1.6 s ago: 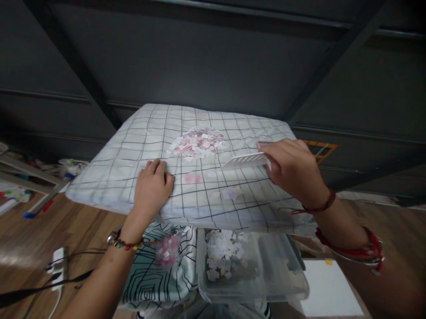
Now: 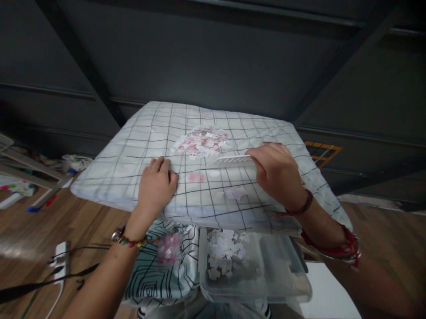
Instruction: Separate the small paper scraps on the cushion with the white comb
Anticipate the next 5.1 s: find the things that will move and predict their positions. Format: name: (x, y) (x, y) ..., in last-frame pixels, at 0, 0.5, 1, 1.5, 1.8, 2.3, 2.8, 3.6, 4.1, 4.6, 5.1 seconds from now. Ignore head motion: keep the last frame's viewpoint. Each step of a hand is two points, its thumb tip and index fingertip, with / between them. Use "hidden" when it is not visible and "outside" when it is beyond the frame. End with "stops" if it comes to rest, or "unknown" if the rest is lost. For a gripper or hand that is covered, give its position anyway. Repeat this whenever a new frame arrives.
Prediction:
white plastic comb: (234, 161) (235, 159) (226, 153) (226, 150) (248, 161) (241, 158) (239, 159) (237, 163) (230, 168) (232, 171) (241, 168)
right hand: (256, 159)/(243, 157) (259, 157)/(245, 154) (246, 146)/(232, 146) (251, 142)/(237, 141) (276, 158)/(261, 153) (267, 158)/(253, 154) (264, 159)/(250, 156) (267, 164)/(251, 161) (262, 167)/(245, 166) (264, 170)/(244, 168) (273, 168)/(255, 166)

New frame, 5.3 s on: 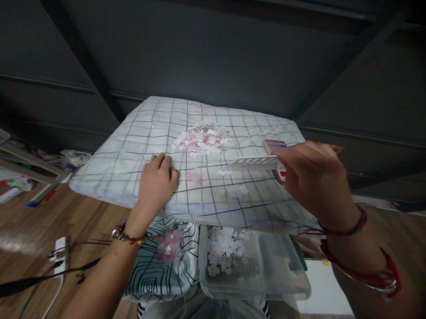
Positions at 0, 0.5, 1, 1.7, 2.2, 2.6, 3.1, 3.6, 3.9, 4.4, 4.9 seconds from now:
white plastic comb: (254, 164) (256, 166) (248, 169) (256, 166) (247, 163) (249, 173) (254, 183) (258, 192) (271, 173) (259, 217) (267, 182)
small bunch of white paper scraps: (237, 191) (237, 191) (237, 191) (237, 191) (237, 191) (237, 190) (241, 198) (248, 204) (249, 204) (240, 226) (236, 245)
right hand: (286, 163)/(268, 160) (296, 164)/(276, 164) (280, 166)/(260, 168) (289, 160)/(272, 162) (277, 155)/(265, 157) (281, 160)/(266, 165) (285, 171)/(268, 175) (294, 175)/(276, 181) (308, 178)/(288, 171) (313, 223)/(284, 213) (319, 183)/(300, 177)

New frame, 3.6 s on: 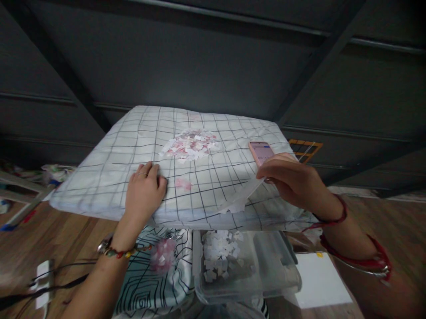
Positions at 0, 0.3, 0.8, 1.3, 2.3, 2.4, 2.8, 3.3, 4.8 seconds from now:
white plastic comb: (245, 193) (256, 174) (246, 217) (251, 183) (238, 172) (236, 176) stops
small bunch of white paper scraps: (234, 206) (235, 205) (226, 228) (222, 247) hidden hidden hidden hidden hidden
left hand: (162, 176)/(160, 166) (162, 176)/(161, 166) (162, 176)/(161, 166) (162, 176)/(159, 166) (162, 176)/(161, 165) (158, 178)/(161, 165) (210, 252)/(216, 251) (215, 249)/(219, 241) (178, 245)/(182, 243)
right hand: (272, 174)/(256, 182) (285, 177)/(267, 172) (289, 218)/(263, 211) (290, 181)/(274, 177) (255, 179)/(244, 178) (253, 189)/(243, 188) (237, 259)/(233, 260) (227, 250)/(224, 239) unknown

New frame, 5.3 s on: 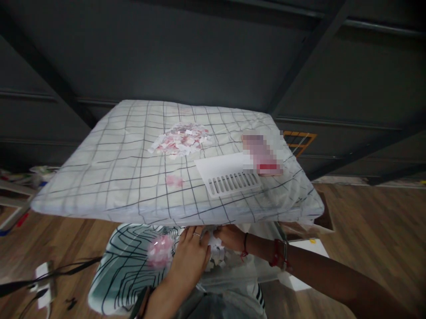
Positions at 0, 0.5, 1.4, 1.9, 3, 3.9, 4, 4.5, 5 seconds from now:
white plastic comb: (228, 175) (228, 175) (228, 175) (228, 175) (228, 175) (221, 174) (219, 174) (216, 167) (222, 139)
left hand: (205, 245)/(210, 234) (207, 246)/(210, 233) (217, 244)/(221, 246) (215, 244)/(220, 245) (162, 177)/(166, 176) (149, 163)/(145, 154) (151, 164)/(144, 154) (150, 166)/(141, 154) (154, 162)/(142, 152)

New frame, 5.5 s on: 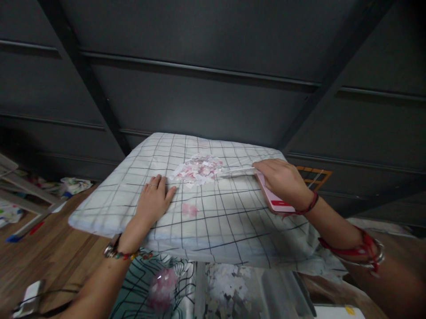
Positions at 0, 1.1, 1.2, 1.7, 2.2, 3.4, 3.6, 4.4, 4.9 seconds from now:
white plastic comb: (240, 172) (236, 173) (237, 177) (238, 175) (234, 173) (238, 182) (238, 184) (213, 191) (229, 175)
left hand: (173, 188)/(165, 179) (173, 188)/(166, 179) (174, 188)/(167, 179) (173, 189)/(166, 179) (173, 188)/(166, 179) (173, 189)/(166, 179) (173, 188)/(166, 179) (163, 186)/(160, 180) (162, 187)/(159, 181)
right hand: (259, 171)/(250, 169) (258, 172)/(247, 170) (259, 173)/(248, 172) (258, 174)/(246, 172) (255, 170)/(243, 169) (259, 180)/(248, 180) (262, 183)/(251, 180) (241, 198)/(227, 198) (249, 175)/(240, 170)

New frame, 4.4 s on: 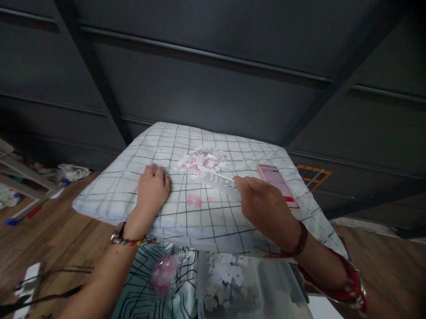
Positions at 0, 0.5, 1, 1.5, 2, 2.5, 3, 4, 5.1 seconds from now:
white plastic comb: (221, 183) (237, 168) (238, 167) (238, 167) (241, 167) (240, 166) (240, 166) (231, 167) (235, 167)
right hand: (249, 190)/(234, 189) (258, 168)/(249, 162) (259, 166)/(247, 163) (259, 165)/(248, 163) (262, 164)/(249, 163) (261, 165)/(248, 163) (263, 164)/(251, 162) (256, 166)/(243, 166) (260, 167)/(247, 165)

